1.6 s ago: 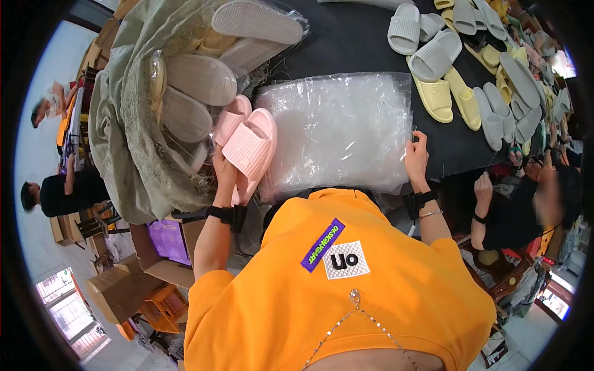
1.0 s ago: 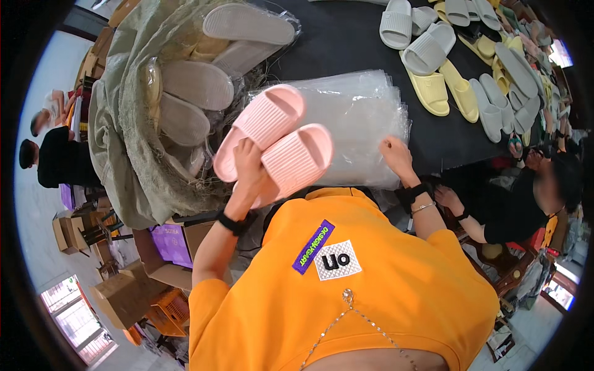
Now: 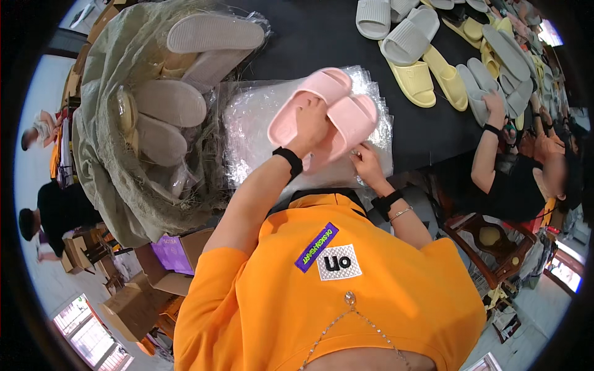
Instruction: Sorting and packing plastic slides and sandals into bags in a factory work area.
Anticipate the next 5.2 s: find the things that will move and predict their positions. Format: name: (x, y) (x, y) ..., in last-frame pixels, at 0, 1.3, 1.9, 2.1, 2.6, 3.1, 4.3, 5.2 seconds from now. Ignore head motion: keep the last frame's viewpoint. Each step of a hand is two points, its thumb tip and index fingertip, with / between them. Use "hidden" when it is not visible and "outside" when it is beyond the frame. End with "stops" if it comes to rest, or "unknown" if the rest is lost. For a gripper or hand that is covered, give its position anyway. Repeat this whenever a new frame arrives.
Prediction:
pair of pink slides: (324, 118) (253, 159) (299, 169) (269, 169) (329, 139) (340, 103) (452, 46) (452, 46)
clear plastic bag: (302, 137) (316, 136) (309, 136) (309, 136) hidden hidden hidden hidden
left hand: (322, 115)/(323, 108) (239, 152)/(236, 144) (300, 159)/(301, 148) (264, 166)/(260, 157) (291, 146)/(295, 133) (315, 120)/(320, 111) (299, 153)/(300, 130) (295, 190)/(285, 161)
right hand: (355, 156)/(351, 146) (369, 169)/(365, 135) (349, 180)/(357, 147) (346, 184)/(351, 150) (353, 134)/(362, 107) (362, 117)/(365, 84) (339, 152)/(338, 148) (349, 121)/(347, 100)

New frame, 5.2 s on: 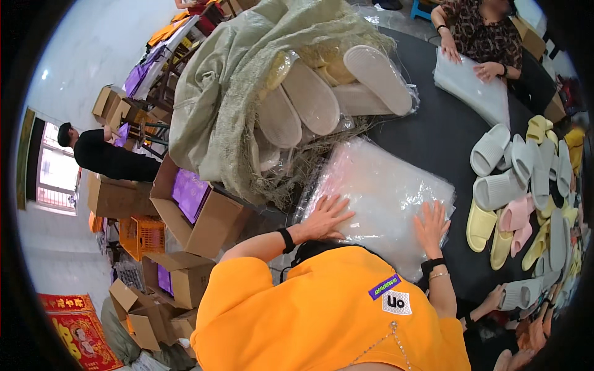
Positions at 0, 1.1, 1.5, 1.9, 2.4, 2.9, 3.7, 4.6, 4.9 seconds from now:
pair of light gray slides: (295, 107) (300, 103) (301, 76) (280, 68) (402, 183) (405, 183) (396, 212) (394, 211) (396, 218)
clear plastic bag: (295, 109) (300, 103) (303, 74) (280, 68) (399, 192) (400, 194) (398, 214) (396, 218) (397, 222)
left hand: (343, 239)/(354, 214) (309, 123)/(317, 100) (285, 98)/(289, 75) (225, 78)/(231, 67) (367, 233)/(372, 230) (391, 188)/(396, 167) (363, 184)/(368, 176) (383, 217)/(400, 201) (395, 223)/(397, 215)
right hand: (417, 220)/(427, 204) (410, 220)/(413, 206) (410, 219)/(413, 206) (411, 220)/(415, 206) (409, 214)/(394, 213) (415, 228)/(430, 220) (436, 230)/(437, 206) (454, 239)/(459, 228) (456, 230)/(454, 227)

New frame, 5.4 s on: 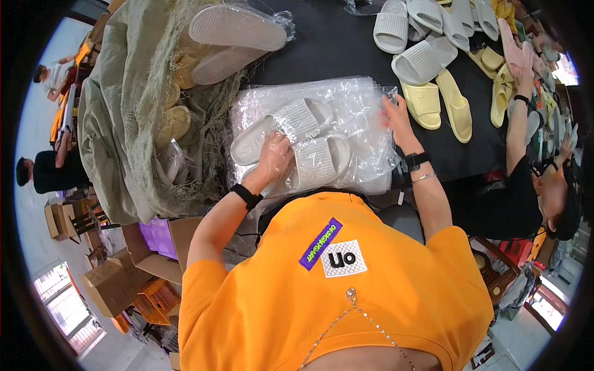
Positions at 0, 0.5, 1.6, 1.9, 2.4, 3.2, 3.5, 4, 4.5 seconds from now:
pair of light gray slides: (292, 148) (281, 140) (351, 132) (282, 92) (316, 144) (326, 130) (297, 112) (383, 120) (458, 39)
clear plastic bag: (317, 141) (319, 142) (309, 127) (321, 139) (308, 136) (307, 136) (311, 139) hidden hidden
left hand: (287, 152)/(286, 145) (268, 143)/(267, 138) (344, 130)/(349, 121) (271, 87)/(271, 81) (309, 146)/(315, 134) (321, 126)/(325, 118) (292, 112)/(296, 105) (321, 131)/(328, 114) (303, 149)/(305, 135)
right hand: (384, 101)/(393, 97) (389, 155)/(387, 150) (364, 182)/(360, 179) (365, 183)/(363, 177) (371, 173)/(369, 164) (329, 185)/(328, 158) (332, 182)/(331, 159) (377, 130)/(377, 111) (441, 86)/(469, 78)

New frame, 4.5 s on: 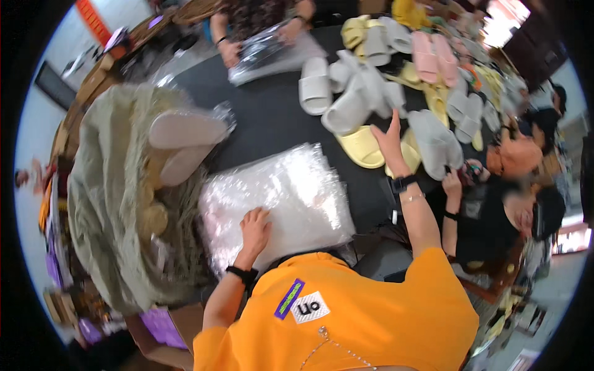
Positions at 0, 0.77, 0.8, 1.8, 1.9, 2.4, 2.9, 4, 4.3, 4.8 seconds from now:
pair of light gray slides: (186, 144) (188, 139) (189, 138) (220, 186) (229, 194) (229, 194) (237, 188) (256, 207) (258, 209) (258, 213)
clear plastic bag: (190, 142) (193, 137) (193, 136) (219, 181) (223, 192) (244, 189) (249, 181) (275, 209) stops
left hand: (269, 225)/(267, 212) (167, 147)/(154, 144) (166, 144)/(152, 143) (257, 208)/(256, 193) (271, 222)/(274, 208) (221, 208)/(221, 202) (209, 166)/(202, 160) (215, 229)/(221, 224) (231, 232)/(236, 225) (269, 224)/(269, 207)
right hand: (372, 127)/(396, 108) (298, 247)/(286, 226) (298, 247)/(286, 227) (300, 213)/(290, 210) (314, 194)/(299, 201) (304, 217)/(301, 214) (301, 224)/(302, 228) (340, 204)/(342, 206) (334, 208)/(339, 200) (328, 205)/(329, 198)

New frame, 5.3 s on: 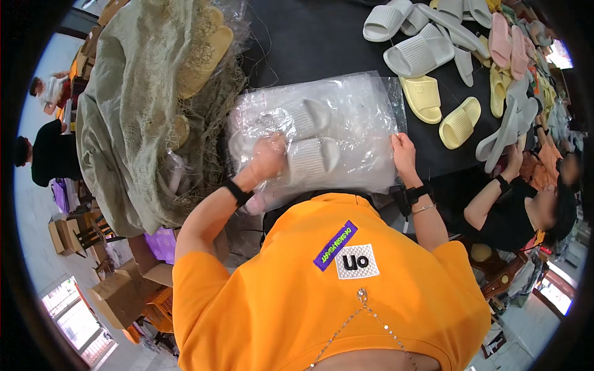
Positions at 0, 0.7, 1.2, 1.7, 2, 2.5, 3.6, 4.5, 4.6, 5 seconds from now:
pair of light gray slides: (288, 144) (216, 154) (317, 129) (276, 125) (310, 148) (331, 123) (348, 137) (491, 119) stops
left hand: (285, 153)/(287, 140) (207, 153)/(197, 126) (317, 133)/(316, 123) (265, 130)/(263, 122) (304, 153)/(304, 144) (325, 126)/(327, 118) (330, 142)/(339, 130) (258, 150)/(241, 134) (249, 150)/(228, 139) (260, 154)/(238, 140)
right hand: (393, 137)/(392, 138) (386, 139)/(388, 133) (371, 168)/(371, 154) (380, 176)/(380, 164) (373, 166)/(371, 154) (349, 182)/(342, 167) (379, 150)/(380, 139) (390, 129)/(394, 120) (383, 130)/(389, 118) (390, 137)/(394, 116)

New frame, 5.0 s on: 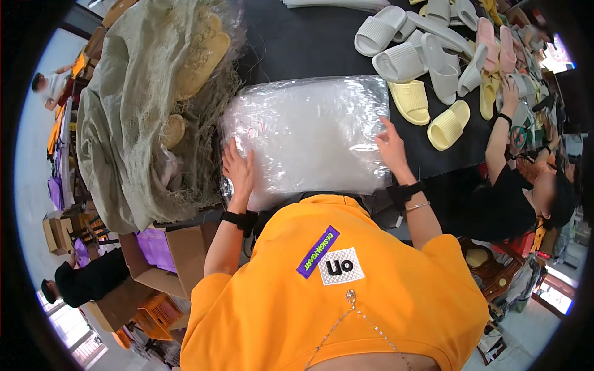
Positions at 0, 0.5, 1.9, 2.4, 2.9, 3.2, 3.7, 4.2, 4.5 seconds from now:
large green woven sack: (153, 116) (153, 116) (153, 116) (153, 116) (153, 116) (153, 116) (118, 120) (123, 109) (128, 102)
left hand: (252, 153)/(231, 140) (252, 161)/(232, 145) (274, 181)/(261, 151) (289, 204)/(292, 168) (285, 203)/(290, 169) (227, 137)/(228, 128) (127, 136)/(130, 142) (141, 116)/(136, 113) (173, 124)/(176, 107)
right hand: (378, 139)/(382, 118) (375, 138)/(377, 122) (350, 160)/(367, 132) (338, 194)/(333, 166) (341, 196)/(334, 166) (343, 191)/(336, 164) (333, 162)/(334, 147) (325, 120)/(329, 104) (317, 119)/(321, 98)

